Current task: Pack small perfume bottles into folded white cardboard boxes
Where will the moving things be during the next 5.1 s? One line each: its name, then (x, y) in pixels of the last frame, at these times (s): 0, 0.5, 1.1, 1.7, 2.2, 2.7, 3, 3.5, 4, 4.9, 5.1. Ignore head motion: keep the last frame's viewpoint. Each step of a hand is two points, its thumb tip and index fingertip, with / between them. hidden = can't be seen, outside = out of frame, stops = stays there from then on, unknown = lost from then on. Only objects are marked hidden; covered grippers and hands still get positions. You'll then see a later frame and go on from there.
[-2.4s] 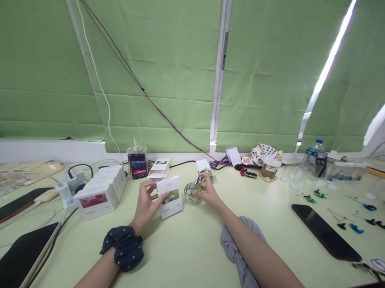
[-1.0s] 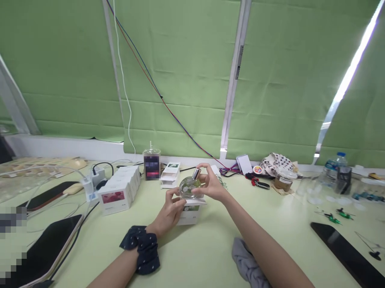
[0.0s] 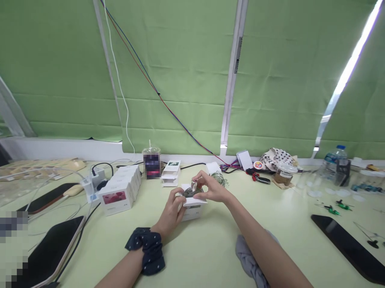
left hand: (183, 203)/(186, 202) (186, 204)/(188, 196) (185, 203)/(182, 199) (185, 203)/(181, 200) (187, 201)/(181, 196) (184, 196)/(181, 188) (185, 196)/(184, 192) (186, 196)/(184, 193) (185, 196)/(184, 193) (190, 201)/(189, 194) (192, 204)/(188, 193)
right hand: (194, 199)/(194, 182) (193, 198)/(193, 191) (191, 198)/(190, 202) (199, 198)/(196, 196) (196, 197)/(196, 193) (198, 181)/(195, 185) (196, 188)/(196, 190) (195, 190)/(196, 192) (195, 190)/(196, 192) (194, 191)/(198, 190) (196, 187)/(198, 192)

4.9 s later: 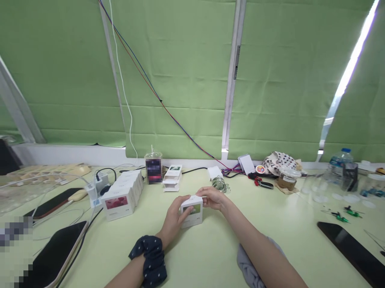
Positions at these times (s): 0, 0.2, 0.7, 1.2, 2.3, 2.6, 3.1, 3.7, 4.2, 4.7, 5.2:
white perfume box with green picture: (192, 211) (192, 211) (178, 215) (122, 219) (115, 207) stops
white perfume box with dark green picture: (173, 172) (173, 172) (173, 172) (173, 172) (173, 172) (173, 172) (173, 172) (174, 170) (176, 171) (192, 187) (196, 192)
left hand: (190, 206)/(190, 199) (192, 210)/(189, 198) (178, 218)/(177, 203) (119, 219)/(120, 204) (130, 211)/(126, 197) (142, 214)/(148, 202) (169, 190)/(165, 181) (176, 181)/(170, 172) (176, 182)/(171, 175) (192, 199)/(186, 187) (195, 209)/(193, 192)
right hand: (195, 196)/(199, 195) (196, 192)/(199, 197) (195, 197)/(197, 205) (194, 200)/(197, 205) (192, 203)/(196, 205) (191, 203)/(195, 205) (191, 203)/(195, 205) (191, 204)/(193, 205) (192, 203)/(194, 204) (195, 196)/(194, 188) (199, 199)/(197, 197)

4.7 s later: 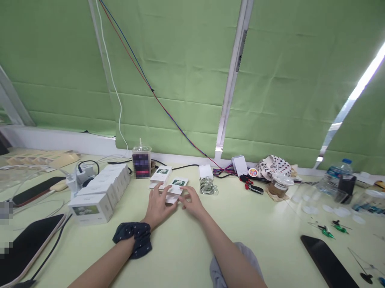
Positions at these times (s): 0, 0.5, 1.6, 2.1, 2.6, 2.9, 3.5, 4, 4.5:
white perfume box with dark green picture: (177, 188) (180, 194) stops
left hand: (176, 200)/(171, 187) (177, 212)/(178, 193) (178, 210)/(182, 199) (178, 210)/(181, 199) (173, 213)/(182, 200) (174, 217)/(182, 202) (178, 212)/(180, 201) stops
right hand: (179, 198)/(179, 189) (183, 202)/(181, 199) (188, 214)/(188, 211) (188, 222)/(188, 211) (189, 209)/(192, 206) stops

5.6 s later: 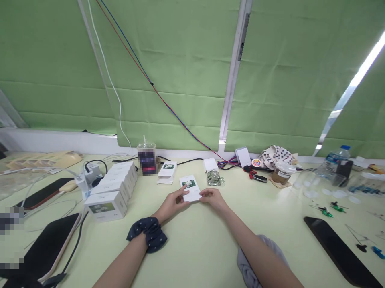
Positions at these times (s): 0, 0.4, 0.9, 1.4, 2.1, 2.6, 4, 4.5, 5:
right hand: (199, 200)/(200, 195) (198, 199)/(200, 195) (198, 197)/(200, 196) (198, 196)/(200, 195) (229, 172)/(227, 179) (216, 164)/(219, 169) unknown

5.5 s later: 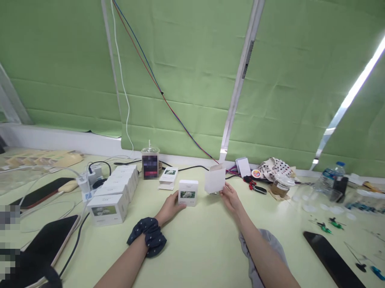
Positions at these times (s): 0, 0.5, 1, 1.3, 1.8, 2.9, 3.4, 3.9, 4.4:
white perfume box with dark green picture: (188, 193) (190, 191) (193, 192) (193, 192) (193, 192) (193, 192) (192, 193) (192, 200) (194, 198)
plain white cardboard insert: (215, 178) (210, 182) (205, 187) (202, 195) (202, 200) (211, 208) (214, 196) (207, 205) (209, 199)
left hand: (187, 204)/(186, 193) (187, 205)/(183, 188) (187, 205)/(182, 191) (195, 209)/(189, 191) (198, 210)/(193, 193) (198, 209)/(197, 195) (191, 202)/(175, 187) (195, 209)/(185, 188) (191, 204)/(180, 187)
right hand: (223, 187)/(223, 182) (220, 190)/(219, 185) (216, 199)/(214, 192) (214, 209)/(212, 199) (211, 211)/(209, 203) (213, 227)/(200, 211) (209, 210)/(203, 193) (209, 221)/(197, 204) (206, 210)/(202, 196)

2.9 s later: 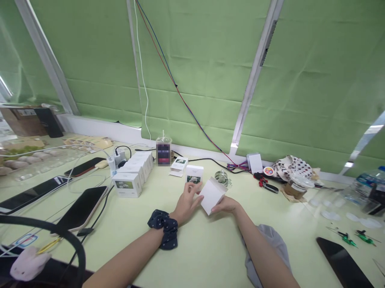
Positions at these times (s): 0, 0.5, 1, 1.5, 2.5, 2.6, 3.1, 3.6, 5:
white perfume box with dark green picture: (194, 177) (194, 178) (193, 184) (194, 182) (192, 189) (194, 189) (196, 187) (193, 193) (193, 191)
plain white cardboard insert: (212, 195) (217, 185) (209, 192) (212, 187) (210, 190) (212, 188) (225, 174) (209, 180) (203, 180)
left hand: (201, 195)/(201, 183) (195, 189)/(182, 173) (199, 195)/(191, 175) (195, 190)/(185, 173) (194, 192)/(188, 189) (194, 192)/(189, 189) (198, 196)/(196, 181) (202, 200)/(201, 187) (199, 194)/(197, 185)
right hand: (212, 213)/(203, 198) (211, 197)/(207, 182) (209, 206)/(200, 190) (208, 197)/(206, 184) (207, 190)/(209, 177) (210, 189)/(210, 178) (227, 175)/(218, 169) (205, 183)/(211, 171) (199, 189)/(212, 174)

